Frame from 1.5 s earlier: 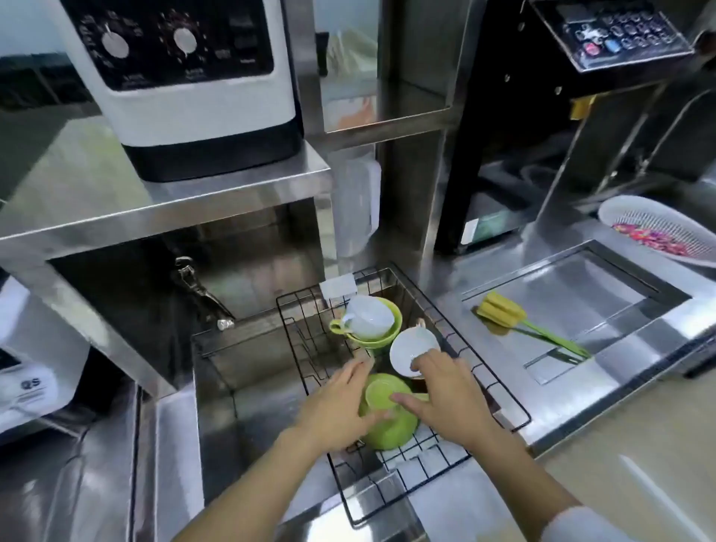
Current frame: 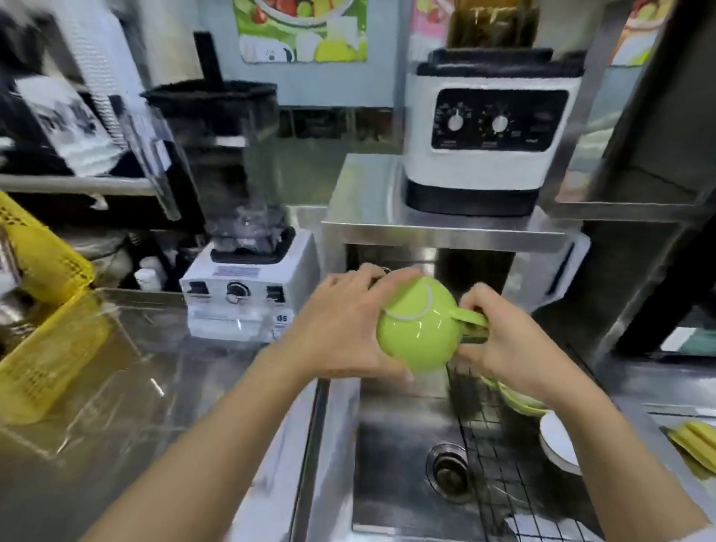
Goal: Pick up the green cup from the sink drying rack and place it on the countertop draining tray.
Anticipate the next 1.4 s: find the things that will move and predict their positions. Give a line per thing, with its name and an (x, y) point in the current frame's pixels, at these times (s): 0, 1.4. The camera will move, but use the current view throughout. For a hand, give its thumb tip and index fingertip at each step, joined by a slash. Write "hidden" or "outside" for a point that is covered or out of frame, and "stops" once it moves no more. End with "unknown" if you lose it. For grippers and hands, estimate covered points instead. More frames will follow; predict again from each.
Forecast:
green cup: (421, 324) (113, 328)
left hand: (415, 378)/(421, 270) (94, 366)/(127, 286)
right hand: (442, 348)/(466, 325) (149, 342)/(144, 325)

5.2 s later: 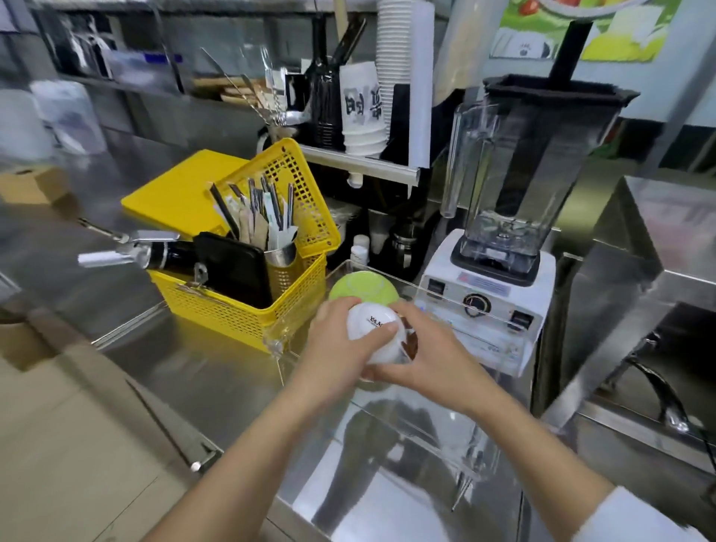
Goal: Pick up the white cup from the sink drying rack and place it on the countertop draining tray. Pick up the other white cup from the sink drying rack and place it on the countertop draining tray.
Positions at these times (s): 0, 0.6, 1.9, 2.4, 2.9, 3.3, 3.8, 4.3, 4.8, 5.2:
white cup with gold handle: (375, 332) (336, 336) hidden hidden hidden hidden (338, 351) stops
small plain white cup: outside outside outside outside outside outside (615, 346) (472, 332) (460, 337) (453, 331)
left hand: (390, 321)/(367, 295) (336, 314)/(328, 309) outside outside outside outside (559, 310)/(580, 329) (499, 364)/(461, 306) (468, 329)/(438, 303) (623, 384)/(582, 361)
right hand: (356, 370)/(371, 316) (318, 372)/(355, 331) outside outside outside outside (579, 411)/(628, 303) (465, 371)/(466, 302) (458, 352)/(466, 283) (602, 374)/(626, 312)

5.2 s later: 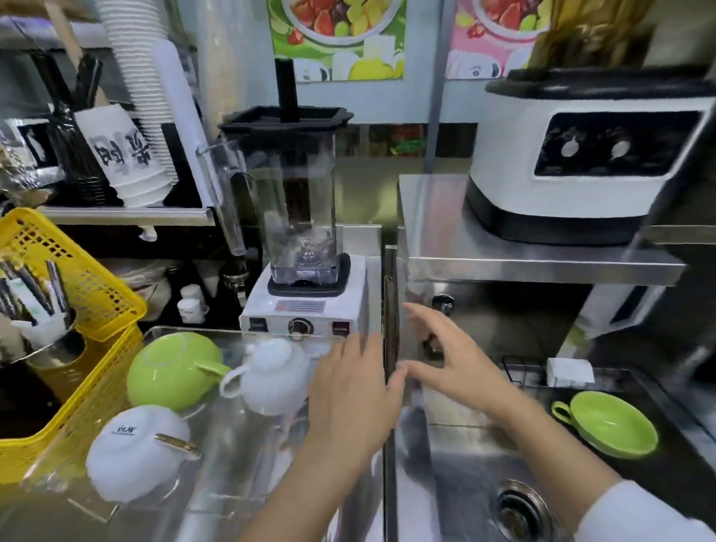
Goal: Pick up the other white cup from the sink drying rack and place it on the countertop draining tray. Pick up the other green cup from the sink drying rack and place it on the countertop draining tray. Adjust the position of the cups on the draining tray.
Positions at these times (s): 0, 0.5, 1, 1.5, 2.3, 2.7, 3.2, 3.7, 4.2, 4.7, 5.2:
green cup: (612, 424) (612, 424) (618, 428) (660, 420) (356, 389) (259, 445) (277, 443) (280, 449) (271, 453) stops
left hand: (403, 366)/(379, 355) (583, 410)/(565, 380) (598, 439)/(598, 432) (661, 414)/(655, 425) (332, 335)/(330, 335) (271, 398)/(261, 382) (282, 399)/(259, 381) (257, 395)/(248, 398) (102, 375)/(111, 379) (118, 421)/(115, 409) (141, 456)/(141, 382)
right hand: (393, 361)/(398, 299) (591, 427)/(596, 381) (647, 473)/(636, 456) (673, 405)/(662, 397) (367, 459)/(349, 317) (224, 484)/(251, 386) (248, 480)/(264, 411) (235, 502)/(246, 416) (298, 430)/(308, 370) (300, 388)/(302, 369) (185, 430)/(199, 427)

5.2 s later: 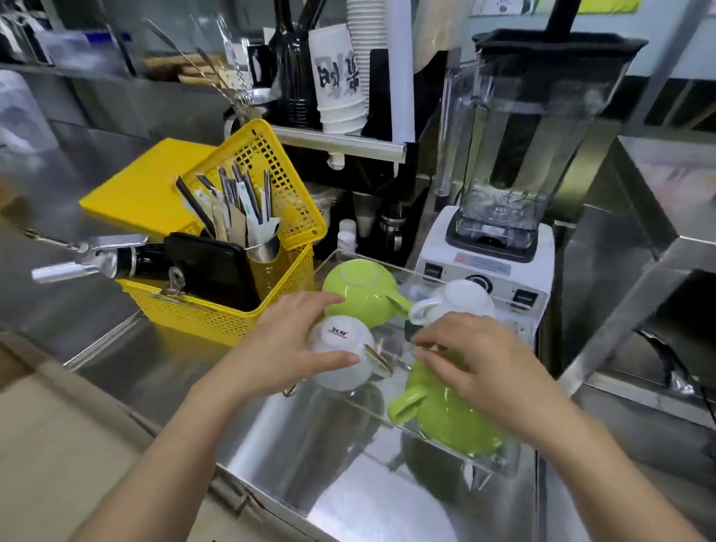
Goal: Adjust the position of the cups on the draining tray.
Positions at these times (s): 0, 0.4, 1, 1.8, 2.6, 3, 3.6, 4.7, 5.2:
white cup with gold handle: (341, 352) (338, 351) (302, 338) stops
small plain white cup: (462, 304) (462, 304) (462, 304) hidden (444, 312) (451, 310) (441, 309) (442, 303) (446, 309)
left hand: (362, 359)/(349, 295) (339, 377)/(349, 312) (310, 358)/(322, 298) (352, 283)/(364, 249) (364, 258)/(372, 239) (450, 286)/(452, 268) (458, 312)/(465, 289) (439, 329)/(470, 269) (440, 336)/(457, 285)
right hand: (414, 351)/(411, 352) (368, 357)/(389, 368) (331, 337)/(346, 339) (406, 296)/(417, 301) (428, 274)/(462, 271) (428, 318)/(473, 287) (430, 332)/(447, 291) (440, 324)/(449, 297) (484, 331)/(451, 294)

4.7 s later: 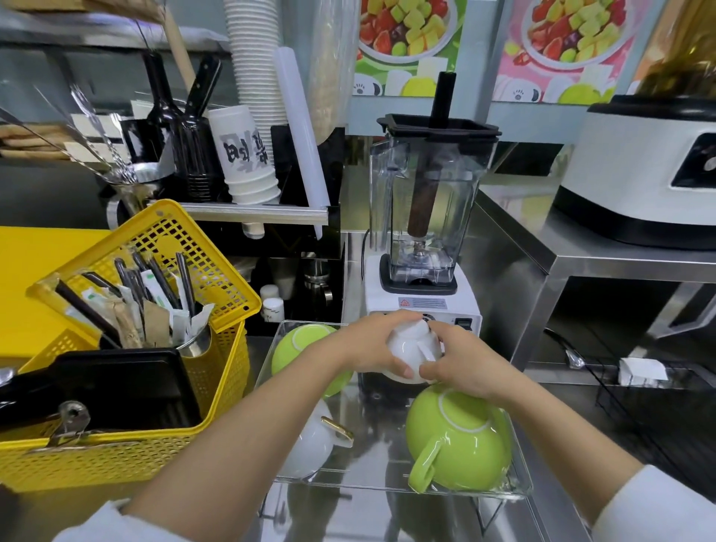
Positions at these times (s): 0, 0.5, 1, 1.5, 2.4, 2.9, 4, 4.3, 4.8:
green cup: (459, 436) (459, 436) (459, 436) (459, 436) (449, 417) (471, 421) (439, 435) stops
left hand: (414, 375)/(420, 311) (418, 382)/(413, 328) (418, 383)/(400, 333) (458, 393)/(448, 343) (473, 400)/(446, 385) (478, 393)/(457, 385) (451, 412)/(437, 394) (452, 419)/(425, 386) (461, 434)/(431, 369)
right hand: (417, 370)/(413, 342) (452, 365)/(411, 339) (441, 355)/(413, 328) (485, 479)/(443, 362) (471, 472)/(437, 360) (476, 443)/(457, 355) (436, 456)/(420, 380) (454, 450)/(441, 369) (488, 445)/(476, 426)

